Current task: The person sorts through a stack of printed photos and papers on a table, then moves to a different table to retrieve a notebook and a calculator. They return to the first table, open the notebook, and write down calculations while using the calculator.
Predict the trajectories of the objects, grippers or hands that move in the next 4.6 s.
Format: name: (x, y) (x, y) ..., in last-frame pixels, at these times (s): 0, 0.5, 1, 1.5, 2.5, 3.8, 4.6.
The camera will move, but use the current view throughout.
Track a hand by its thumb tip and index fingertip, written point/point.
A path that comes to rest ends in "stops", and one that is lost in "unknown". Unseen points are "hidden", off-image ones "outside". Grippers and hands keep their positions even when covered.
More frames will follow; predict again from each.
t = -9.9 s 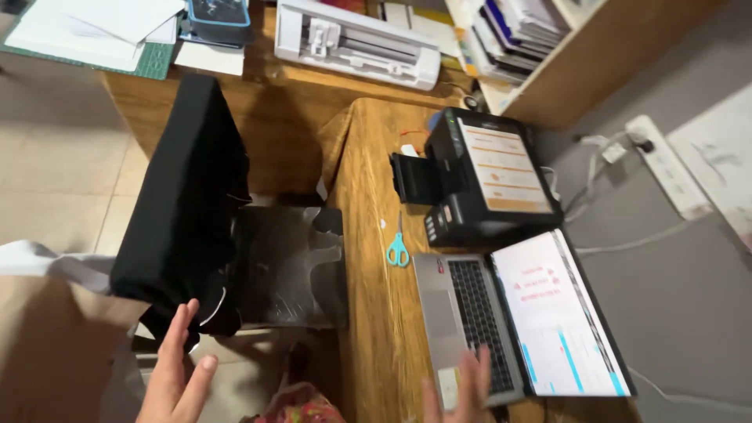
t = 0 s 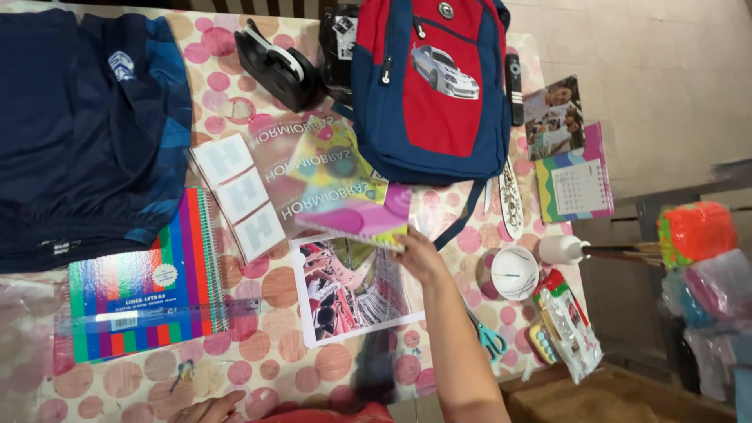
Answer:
colorful spiral notebook with pink and lime cover: (353, 214) (368, 303) (331, 317) (229, 342) (295, 394) (313, 406) (299, 421)
pale pink floral card: hidden hidden (407, 316) (363, 255) (316, 178) (414, 98) (395, 241)
left hand: (232, 412)/(241, 394) (327, 335)/(320, 335) (285, 334)/(273, 335) (186, 362)/(190, 336) (251, 419)/(260, 396) outside/(273, 413) outside
right hand: (393, 236)/(393, 225) (393, 363)/(405, 323) (416, 340)/(431, 327) (396, 273)/(405, 262) (338, 248)/(357, 236) (438, 142)/(454, 143) outside/(356, 410)

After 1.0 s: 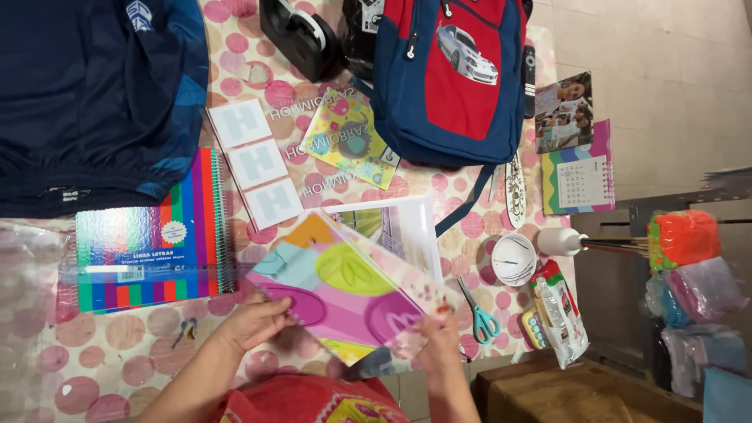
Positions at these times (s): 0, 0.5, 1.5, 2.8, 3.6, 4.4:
colorful spiral notebook with pink and lime cover: (335, 290) (232, 309) (308, 355) (320, 371) (298, 382) (382, 344)
pale pink floral card: (411, 294) (373, 231) (332, 150) (437, 79) (412, 206) (412, 206)
left hand: (290, 303)/(278, 303) (190, 324)/(193, 299) (263, 376)/(273, 354) (258, 390)/(278, 375) outside (341, 382)/(354, 369)
right hand: (416, 319)/(432, 307) (403, 252)/(412, 242) (349, 221)/(367, 212) (454, 126)/(468, 129) (362, 422)/(353, 382) (395, 417)/(412, 392)

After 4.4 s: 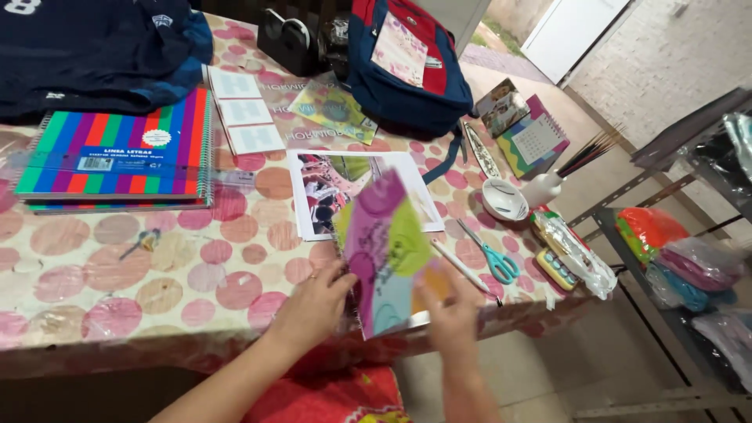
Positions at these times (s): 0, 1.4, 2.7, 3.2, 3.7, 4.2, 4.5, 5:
colorful spiral notebook with pink and lime cover: (385, 256) (340, 272) (354, 263) (353, 252) stops
left hand: (342, 299)/(356, 277) (257, 272)/(232, 239) (274, 277)/(284, 273) (271, 263)/(274, 262) (384, 324)/(392, 303) (381, 318)/(385, 301) (373, 330)/(383, 313) (372, 330)/(389, 312)
right hand: (419, 281)/(433, 259) (373, 324)/(385, 281) (395, 328)/(394, 289) (394, 328)/(394, 290) (404, 306)/(409, 286) (424, 290)/(426, 276) (470, 280)/(477, 265) (491, 253)/(492, 243)

